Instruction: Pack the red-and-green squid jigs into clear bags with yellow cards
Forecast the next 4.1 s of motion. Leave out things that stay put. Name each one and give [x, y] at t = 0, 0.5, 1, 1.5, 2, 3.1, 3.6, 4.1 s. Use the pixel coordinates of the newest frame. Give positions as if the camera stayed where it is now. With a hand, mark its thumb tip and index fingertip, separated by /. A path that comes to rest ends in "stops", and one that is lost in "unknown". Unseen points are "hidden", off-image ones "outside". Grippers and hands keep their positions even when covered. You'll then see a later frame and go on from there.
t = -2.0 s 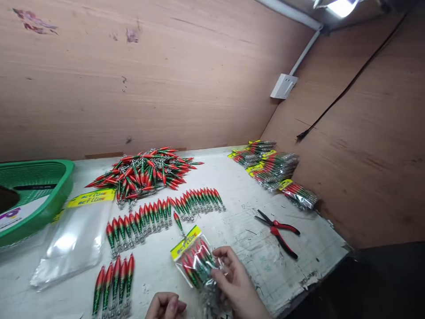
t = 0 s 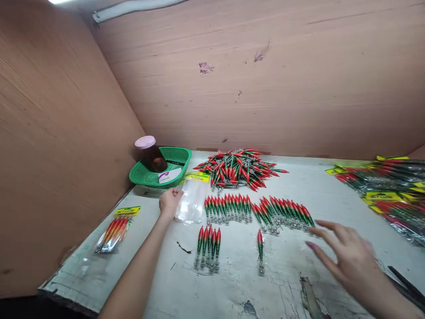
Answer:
clear bag with yellow card: [191, 197] [189, 194] [230, 214] [227, 226] [238, 228] [215, 241] [158, 243] [183, 240]
red-and-green squid jig: [260, 249] [259, 244] [255, 266] [254, 271] [244, 239] [220, 252] [161, 248] [190, 248]
left hand: [181, 190]/[178, 191] [196, 211]/[193, 205] [237, 233]/[230, 229] [219, 221]/[227, 220] [232, 230]/[245, 227] [213, 235]/[224, 226] [158, 236]/[165, 218] [186, 227]/[198, 219]
right hand: [309, 244]/[306, 231] [267, 268]/[255, 262] [276, 303]/[262, 293] [277, 304]/[263, 300] [270, 277]/[254, 261] [247, 269]/[238, 266] [220, 266]/[215, 267] unknown

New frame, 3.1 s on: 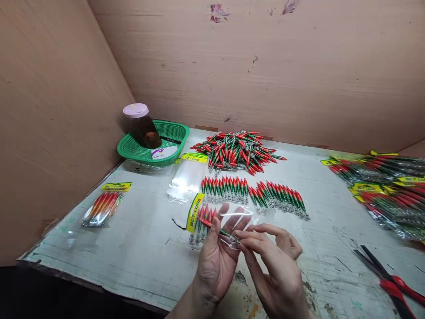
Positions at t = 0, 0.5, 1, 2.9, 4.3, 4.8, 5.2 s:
clear bag with yellow card: [218, 222] [158, 221] [186, 219] [192, 220] [178, 219] [189, 220] [196, 222]
red-and-green squid jig: [219, 231] [156, 225] [186, 226] [189, 227] [173, 226] [187, 230] [195, 234]
red-and-green squid jig: hidden [214, 224] hidden [192, 220] [175, 220] [189, 225] [198, 228]
red-and-green squid jig: [209, 225] [209, 225] hidden [227, 253] [178, 214] [192, 218] [201, 223]
red-and-green squid jig: [205, 222] [205, 222] hidden hidden [212, 216] [210, 217] [208, 219]
left hand: [214, 215]/[226, 207] [153, 213]/[161, 196] [183, 206]/[197, 199] [191, 209]/[200, 201] [175, 210]/[181, 195] [191, 210]/[198, 200] [202, 215]/[210, 209]
right hand: [248, 248]/[240, 245] [215, 242]/[211, 243] unknown

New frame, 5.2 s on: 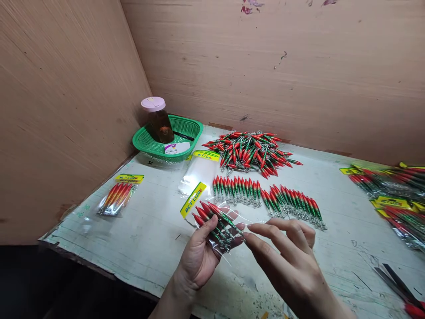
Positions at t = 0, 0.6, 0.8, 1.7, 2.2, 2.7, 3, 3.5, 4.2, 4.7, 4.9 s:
clear bag with yellow card: [211, 222] [185, 219] [183, 218] [205, 218] [215, 223] [221, 226] [224, 230] [241, 236] [254, 244] [250, 245] [250, 245]
red-and-green squid jig: [209, 233] [180, 226] [178, 224] [200, 228] [210, 232] [214, 236] [217, 240] [234, 242] hidden hidden hidden
red-and-green squid jig: [212, 228] [183, 220] [180, 219] [203, 222] [214, 227] [218, 231] [222, 235] [240, 239] hidden hidden hidden
red-and-green squid jig: [215, 222] [185, 214] [182, 213] [206, 217] [218, 223] [223, 226] [226, 230] [245, 237] hidden hidden hidden
red-and-green squid jig: [226, 220] [188, 208] [185, 207] [211, 210] [222, 218] [228, 222] [230, 226] [251, 234] hidden hidden hidden
red-and-green squid jig: hidden [210, 222] [210, 220] [227, 226] [242, 231] [238, 221] [239, 223] [257, 231] hidden hidden hidden
left hand: [218, 215]/[226, 210] [185, 211]/[192, 199] [181, 209]/[188, 198] [209, 208]/[215, 202] [220, 215]/[224, 208] [228, 220]/[234, 218] [232, 223]/[240, 220] [252, 232]/[257, 232] [249, 280]/[219, 235] [242, 279]/[221, 237] [242, 277]/[221, 235]
right hand: [260, 245]/[245, 239] [234, 234]/[231, 231] [209, 242]/[207, 243] unknown

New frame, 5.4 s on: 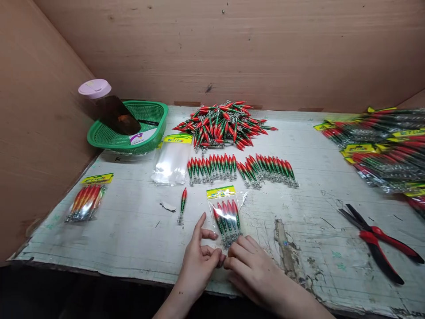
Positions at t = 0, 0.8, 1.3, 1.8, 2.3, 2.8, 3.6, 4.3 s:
left hand: [220, 248]/[205, 215] [220, 248]/[207, 214] [220, 249]/[208, 216] [221, 249]/[209, 216] [219, 249]/[209, 216] [208, 249]/[206, 222] [205, 248]/[222, 239] [218, 256]/[225, 259]
right hand: [229, 270]/[225, 270] [274, 251]/[271, 253] [228, 274]/[221, 275] [230, 272]/[224, 272] [233, 270]/[227, 278] [331, 231]/[328, 227] [260, 249]/[248, 245] [251, 258]/[242, 255]

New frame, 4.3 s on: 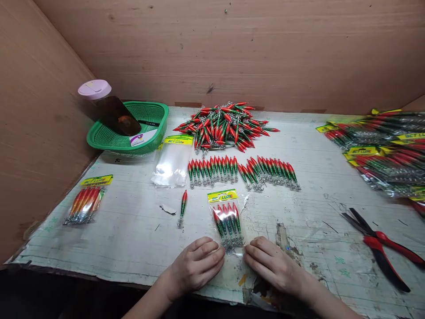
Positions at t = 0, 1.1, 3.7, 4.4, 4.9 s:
clear bag with yellow card: [172, 160] [172, 160] [171, 163] [152, 155] [172, 168]
red-and-green squid jig: [183, 207] [183, 207] [183, 207] [185, 206] [203, 213]
left hand: [220, 263]/[226, 265] [214, 239]/[216, 246] [162, 156]/[157, 157] [151, 163]/[149, 160] [178, 174]/[172, 171]
right hand: [253, 265]/[243, 261] [244, 234]/[243, 242] unknown

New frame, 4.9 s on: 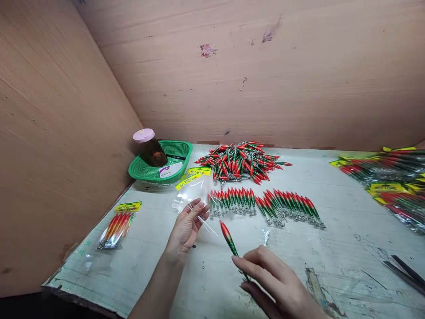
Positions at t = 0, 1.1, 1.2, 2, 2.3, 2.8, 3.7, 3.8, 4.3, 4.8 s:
clear bag with yellow card: [199, 199] [232, 217] [233, 221] [234, 230] [233, 229] [242, 238] [243, 237] [242, 237] stops
red-and-green squid jig: [232, 245] [231, 221] [231, 221] [234, 241] [227, 239] [232, 239] [238, 244] [237, 243] [234, 241] [233, 244]
red-and-green squid jig: [315, 213] [315, 213] [315, 213] [315, 213] [315, 213] [328, 216] [257, 233] [258, 234] [256, 231] [250, 244]
left hand: [203, 205]/[198, 202] [229, 218]/[243, 217] [232, 220]/[246, 218] [230, 226]/[236, 216] [222, 226]/[227, 214] [230, 223]/[234, 216] [239, 224]/[245, 218] [237, 223]/[243, 217] [231, 222]/[233, 212] [230, 224]/[232, 213]
right hand: [247, 280]/[232, 262] [260, 247]/[246, 240] [259, 247]/[246, 239] [257, 251]/[251, 242] [304, 234]/[303, 226] [327, 228]/[326, 226] [289, 260]/[270, 254] [289, 258]/[269, 253] [279, 246]/[267, 231] [271, 264]/[271, 260]

